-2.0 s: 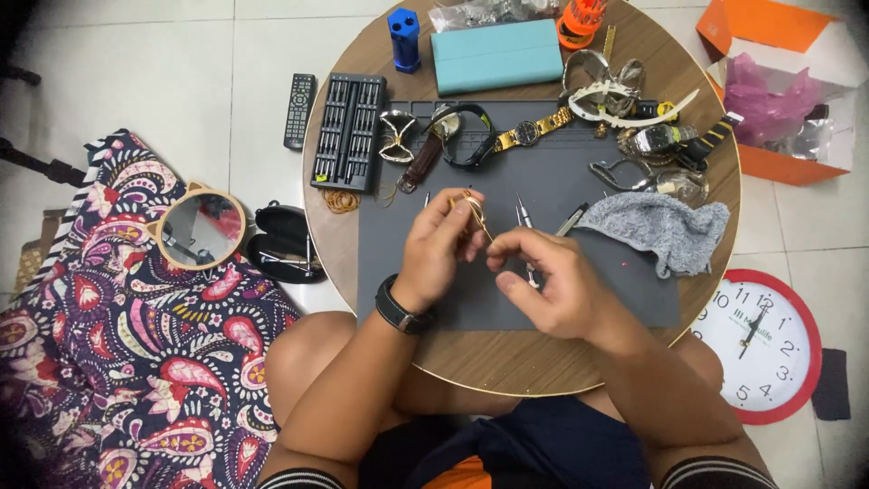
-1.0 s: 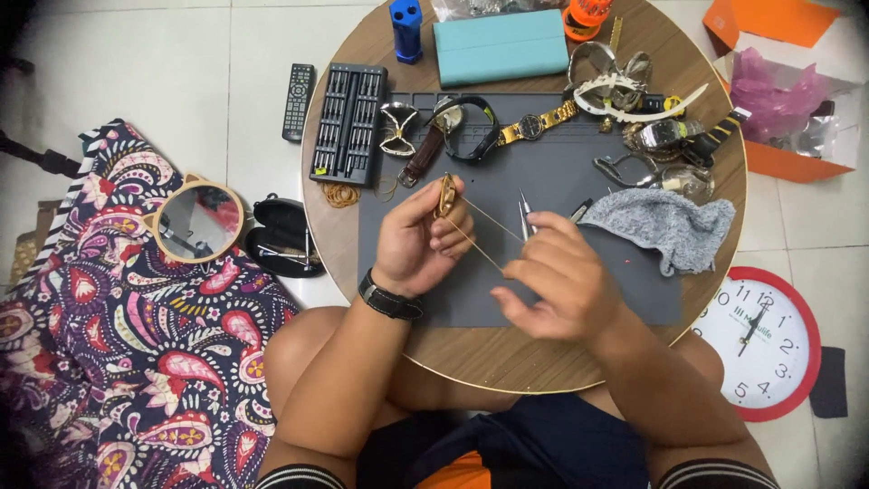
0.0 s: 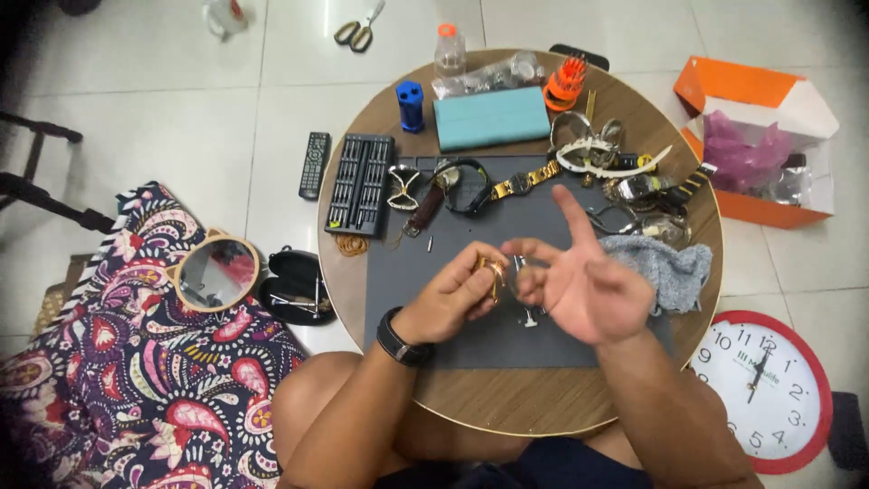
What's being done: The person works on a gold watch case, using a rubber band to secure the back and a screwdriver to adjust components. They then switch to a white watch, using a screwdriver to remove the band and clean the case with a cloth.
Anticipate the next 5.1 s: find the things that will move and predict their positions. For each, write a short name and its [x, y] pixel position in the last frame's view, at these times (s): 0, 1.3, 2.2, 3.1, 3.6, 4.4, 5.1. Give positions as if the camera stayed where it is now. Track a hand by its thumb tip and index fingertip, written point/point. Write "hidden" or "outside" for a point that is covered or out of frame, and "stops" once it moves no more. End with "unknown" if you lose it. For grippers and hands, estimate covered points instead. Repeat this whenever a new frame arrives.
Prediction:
gold watch case: [489, 274] [470, 270] [488, 259] [477, 256] [480, 258] [479, 271] [480, 273]
yellow rubber band: [501, 277] [498, 276] [497, 261] [482, 254] [485, 262] [476, 285] [485, 271]
left hand: [487, 270]/[505, 267] [463, 253]/[483, 260] [492, 261]/[503, 265] [471, 245]/[481, 240] [468, 247]/[482, 240] [470, 253]/[481, 266] [472, 261]/[496, 255]
right hand: [591, 265]/[554, 188] [548, 248]/[540, 228] [546, 298]/[525, 266] [497, 314]/[499, 313] [505, 290]/[504, 291] [480, 326]/[471, 308] [583, 273]/[547, 205]

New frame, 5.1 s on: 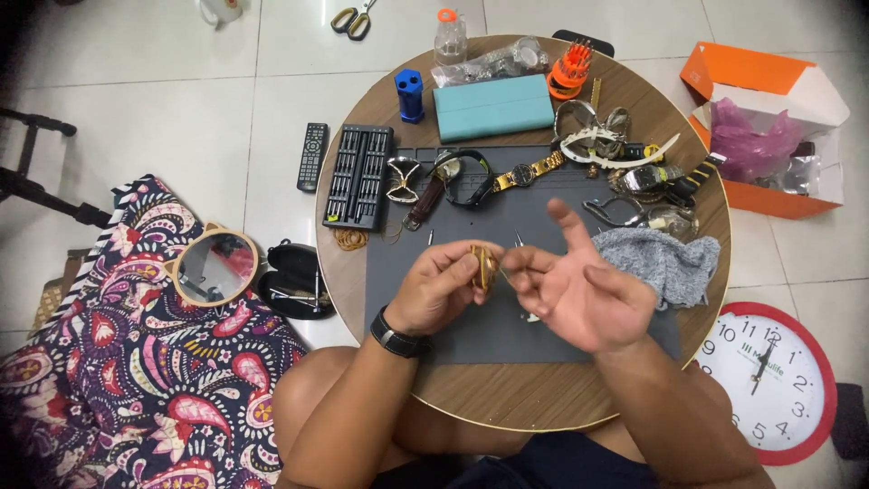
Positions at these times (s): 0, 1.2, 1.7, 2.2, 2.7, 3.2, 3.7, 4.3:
gold watch case: [482, 269] [498, 257] [513, 254] [517, 252] [518, 257] [519, 261] [520, 264] [510, 252]
yellow rubber band: [487, 268] [509, 257] [518, 253] [521, 250] [521, 249] [519, 243] [523, 260] [510, 252]
left hand: [474, 257]/[498, 250] [485, 268]/[497, 247] [489, 274]/[508, 225] [490, 277]/[517, 230] [484, 281]/[519, 240] [498, 268]/[526, 249] [510, 272]/[542, 263] [494, 267]/[495, 230]
right hand: [590, 269]/[552, 198] [583, 282]/[589, 186] [561, 274]/[581, 181] [574, 256]/[588, 176] [557, 246]/[568, 181] [545, 255]/[541, 200] [571, 241]/[568, 206] [522, 259]/[522, 227]

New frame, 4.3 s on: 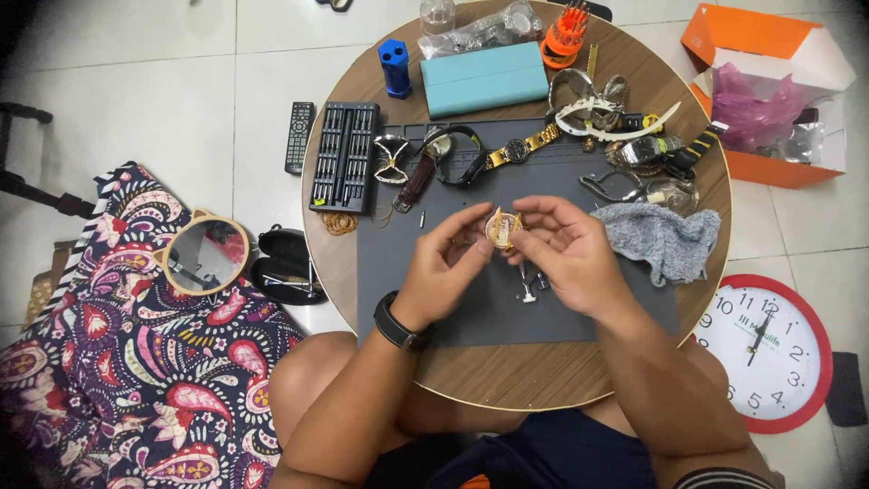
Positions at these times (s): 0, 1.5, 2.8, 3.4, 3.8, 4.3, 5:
gold watch case: [504, 230] hidden hidden [490, 220] [497, 229] [494, 231] [471, 223]
yellow rubber band: [384, 216] hidden hidden [520, 199] [513, 208] [511, 217] [494, 222]
left hand: [487, 246]/[488, 207] [497, 276]/[491, 269] [492, 274]/[490, 271] [481, 216]/[493, 214] [492, 231]/[497, 217] [493, 233]/[488, 211] [470, 223]/[474, 198]
right hand: [516, 237]/[515, 202] [390, 205]/[399, 204] [393, 203]/[393, 188] [532, 202]/[537, 180] [521, 210]/[530, 193] [518, 219]/[523, 201] [515, 243]/[510, 232]

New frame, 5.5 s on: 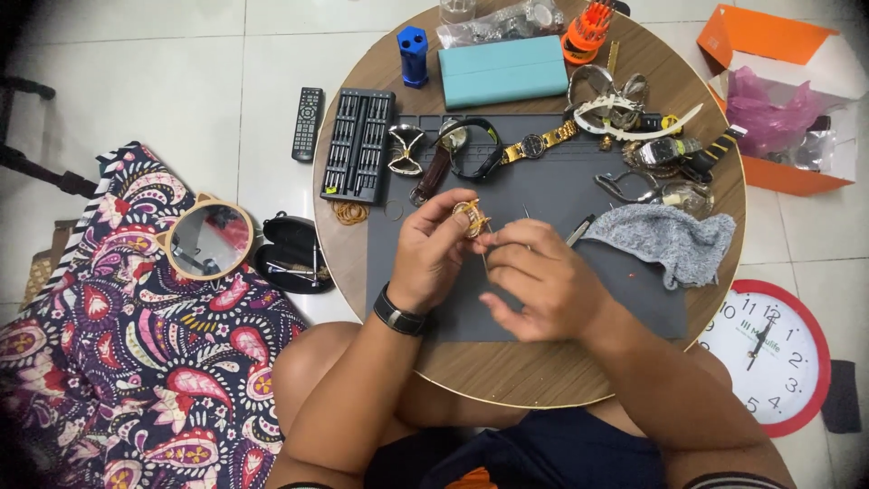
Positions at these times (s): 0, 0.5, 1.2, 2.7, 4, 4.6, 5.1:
gold watch case: [470, 219] [477, 246] [466, 223] [469, 227] [455, 214] [470, 224] [483, 238]
yellow rubber band: [486, 253] [493, 276] [492, 244] [496, 228] [495, 233] [484, 245] [509, 251]
left hand: [464, 216]/[472, 194] [466, 240]/[488, 221] [464, 236]/[478, 205] [448, 208]/[474, 197] [436, 206]/[453, 184] [450, 223]/[466, 194] [461, 243]/[471, 208]
right hand: [478, 292]/[490, 279] [495, 296]/[514, 296] [488, 261]/[499, 263] [483, 279]/[490, 270] [548, 264]/[555, 296] [582, 245]/[502, 193] [593, 224]/[529, 224]

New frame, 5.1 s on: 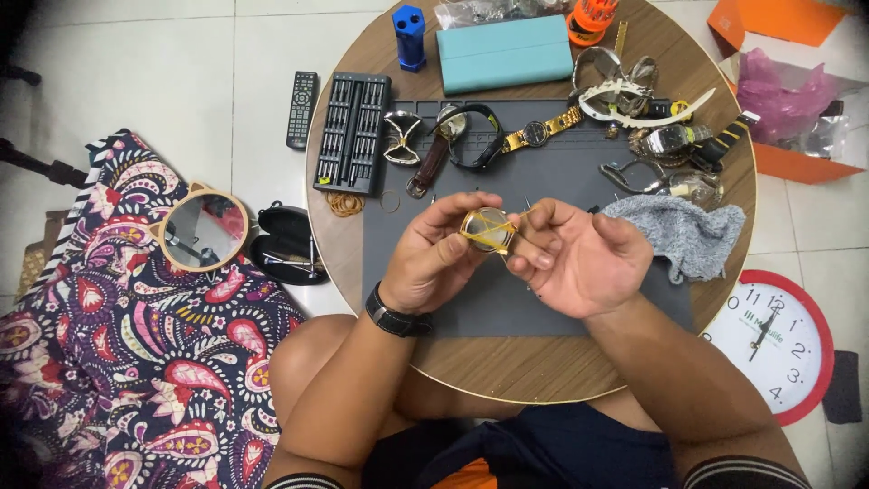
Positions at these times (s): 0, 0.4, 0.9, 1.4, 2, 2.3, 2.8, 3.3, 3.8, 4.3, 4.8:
gold watch case: [489, 230] [502, 239] [480, 222] [480, 212] [496, 218] [506, 224] [498, 239] [493, 222] [493, 218] [504, 229] [501, 250]
yellow rubber band: [516, 244] [520, 246] [496, 246] [505, 227] [507, 215] [512, 220] [500, 239] [497, 223] [497, 221] [507, 228] [503, 250]
left hand: [465, 236]/[476, 198] [477, 239]/[495, 204] [450, 218]/[469, 192] [447, 205]/[467, 188] [470, 206]/[481, 205] [491, 232]/[502, 197] [494, 244]/[511, 209] [483, 230]/[491, 194] [483, 228]/[487, 192] [487, 237]/[487, 219] [494, 267]/[515, 233]
right hand: [607, 216]/[537, 216] [550, 217]/[537, 227] [539, 226]/[538, 249] [503, 251]/[506, 263] [496, 246]/[499, 234] [495, 250]/[506, 235] [495, 261]/[505, 246] [493, 276]/[493, 245] [490, 269]/[490, 241] [500, 263]/[498, 238] [503, 275]/[500, 261]

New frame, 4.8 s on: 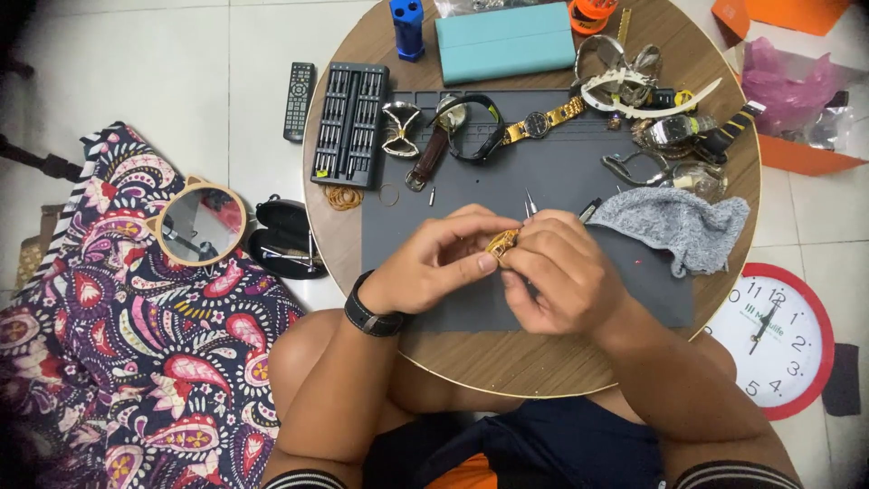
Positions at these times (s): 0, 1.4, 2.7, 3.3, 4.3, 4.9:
gold watch case: [501, 244] [505, 256] [504, 243] [506, 240] [502, 219] [507, 218]
yellow rubber band: [504, 244] [532, 251] [533, 232] [538, 230] [512, 215] [509, 217]
left hand: [494, 261]/[515, 226] [494, 271]/[516, 232] [508, 269]/[508, 218] [505, 265]/[504, 208] [494, 237]/[493, 185] [475, 237]/[488, 196]
right hand: [503, 270]/[501, 255] [566, 263]/[564, 242] [645, 189]/[590, 159] [649, 241]/[593, 124] [534, 276]/[530, 178] [506, 253]/[509, 225]

